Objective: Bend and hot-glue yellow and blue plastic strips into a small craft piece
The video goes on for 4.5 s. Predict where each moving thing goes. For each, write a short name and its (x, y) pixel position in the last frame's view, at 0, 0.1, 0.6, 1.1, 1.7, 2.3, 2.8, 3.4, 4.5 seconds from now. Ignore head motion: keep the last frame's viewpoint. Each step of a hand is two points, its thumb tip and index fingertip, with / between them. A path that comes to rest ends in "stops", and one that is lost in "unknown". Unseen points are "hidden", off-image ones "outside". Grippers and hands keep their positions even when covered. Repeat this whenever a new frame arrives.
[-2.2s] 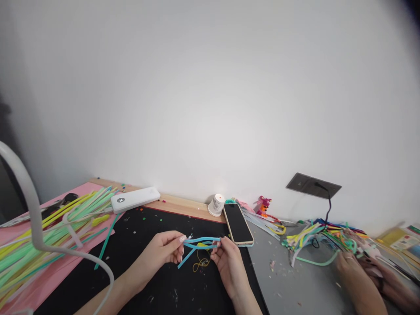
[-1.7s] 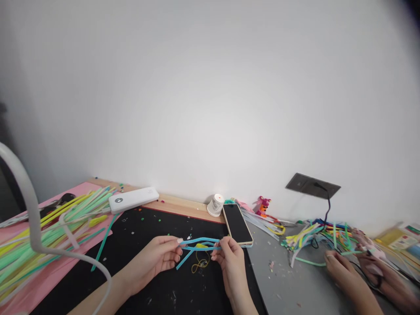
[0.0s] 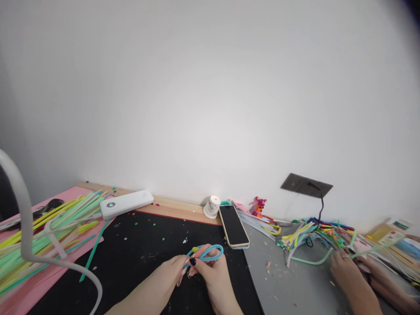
folded blue pipe cleaner: (203, 255) (203, 256) (200, 252) (197, 254) stops
right hand: (192, 257)/(196, 257) (192, 258)/(195, 258) (212, 243)/(211, 243) (213, 241)/(210, 241) (212, 241)/(207, 244) (199, 249)/(194, 250) (200, 249)/(201, 268) (205, 245)/(205, 262) (205, 246)/(206, 251)

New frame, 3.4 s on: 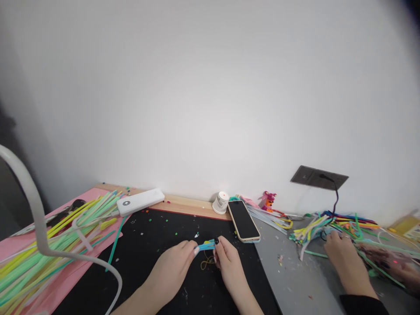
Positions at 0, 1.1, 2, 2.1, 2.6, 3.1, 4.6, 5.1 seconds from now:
folded blue pipe cleaner: (206, 247) (207, 249) (191, 239) (192, 240) (196, 238) (203, 241) (219, 252) (219, 251)
left hand: (194, 248)/(197, 260) (197, 249)/(195, 266) (197, 237)/(201, 241) (198, 237)/(202, 240) (191, 232)/(192, 231) (188, 241)/(193, 235) (199, 255)/(207, 260) (198, 252)/(204, 260)
right hand: (215, 240)/(217, 256) (215, 241)/(216, 246) (204, 256)/(203, 253) (207, 255)/(208, 250) (214, 241)/(214, 247) (221, 238)/(220, 245) (212, 248)/(210, 254) (211, 245)/(213, 256)

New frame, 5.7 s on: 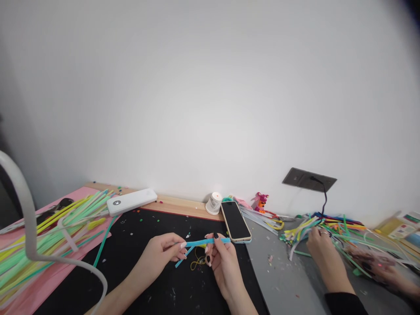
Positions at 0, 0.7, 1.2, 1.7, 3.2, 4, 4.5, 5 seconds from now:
folded blue pipe cleaner: (205, 242) (204, 246) (204, 247) (202, 251) (202, 242) (204, 248) (202, 247) (199, 242)
left hand: (186, 242)/(187, 247) (191, 248)/(185, 259) (190, 247)/(184, 258) (189, 247)/(182, 258) (187, 243)/(182, 254) (189, 247)/(186, 259) (186, 245)/(185, 254) (182, 237)/(181, 245)
right hand: (215, 234)/(208, 237) (211, 237)/(203, 243) (206, 240)/(197, 250) (217, 235)/(215, 250) (212, 237)/(203, 237) (214, 236)/(208, 251) (217, 234)/(211, 246) (219, 234)/(213, 244)

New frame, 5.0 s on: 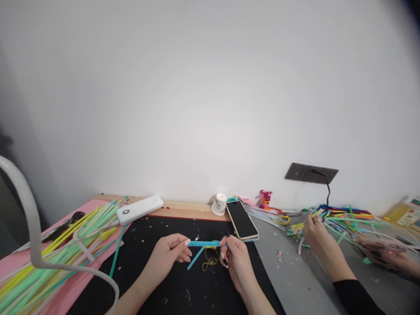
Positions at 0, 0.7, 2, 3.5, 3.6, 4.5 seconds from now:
folded blue pipe cleaner: (207, 243) (214, 247) (213, 256) (215, 266) (215, 266) (215, 255)
left hand: (191, 240)/(191, 247) (198, 248)/(197, 256) (204, 261)/(200, 266) (203, 266)/(200, 272) (204, 269)/(200, 274) (202, 261)/(198, 266)
right hand: (226, 234)/(221, 244) (218, 238)/(212, 247) (209, 249)/(212, 264) (200, 274)/(210, 271) (201, 271)/(211, 274) (204, 255)/(212, 256)

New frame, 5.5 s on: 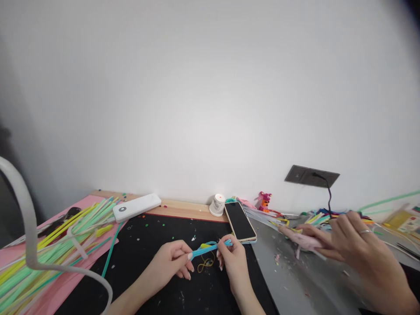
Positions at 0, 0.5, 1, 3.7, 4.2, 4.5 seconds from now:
folded blue pipe cleaner: (209, 249) (195, 250) (182, 247) (183, 246) (182, 249) (190, 252)
pink hot glue gun: (303, 241) (303, 241) (303, 241) (277, 243) (278, 239) (281, 227)
left hand: (195, 252)/(192, 258) (191, 238)/(190, 241) (180, 229)/(188, 238) (190, 235)/(194, 234) (192, 238)/(197, 240) (194, 240)/(196, 244)
right hand: (217, 238)/(221, 245) (205, 244)/(214, 255) (196, 254)/(197, 267) (291, 247)/(280, 233) (287, 247)/(280, 238) (276, 234)/(271, 229)

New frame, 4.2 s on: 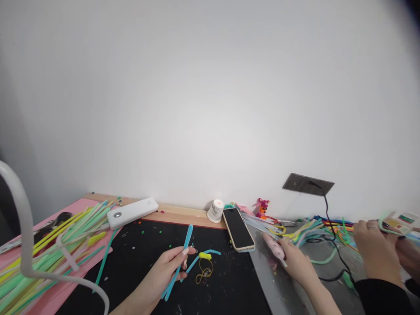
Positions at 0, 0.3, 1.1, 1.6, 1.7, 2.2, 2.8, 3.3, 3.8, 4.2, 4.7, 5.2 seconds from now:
folded blue pipe cleaner: (181, 261) (189, 264) (190, 258) (193, 261) (191, 260) (189, 257) (196, 251) (201, 252) (196, 238) (201, 238) stops
pink hot glue gun: (276, 249) (280, 237) (209, 255) (213, 253) (211, 254) (215, 250) (225, 246) (232, 244) (221, 251) (213, 256) (212, 258) (214, 254)
left hand: (191, 249)/(196, 251) (194, 251)/(195, 254) (198, 255)/(193, 259) (195, 253)/(190, 257) (195, 253)/(190, 257) (195, 250)/(192, 255) (183, 244)/(183, 243) (184, 253)/(184, 261) (177, 243)/(177, 254) (180, 247)/(182, 257) stops
right hand: (284, 257)/(277, 247) (276, 244)/(270, 239) (211, 269)/(208, 263) (212, 267)/(212, 266) (211, 268)/(211, 266) (213, 260)/(212, 261) (220, 252)/(217, 247) (226, 248)/(224, 246) unknown

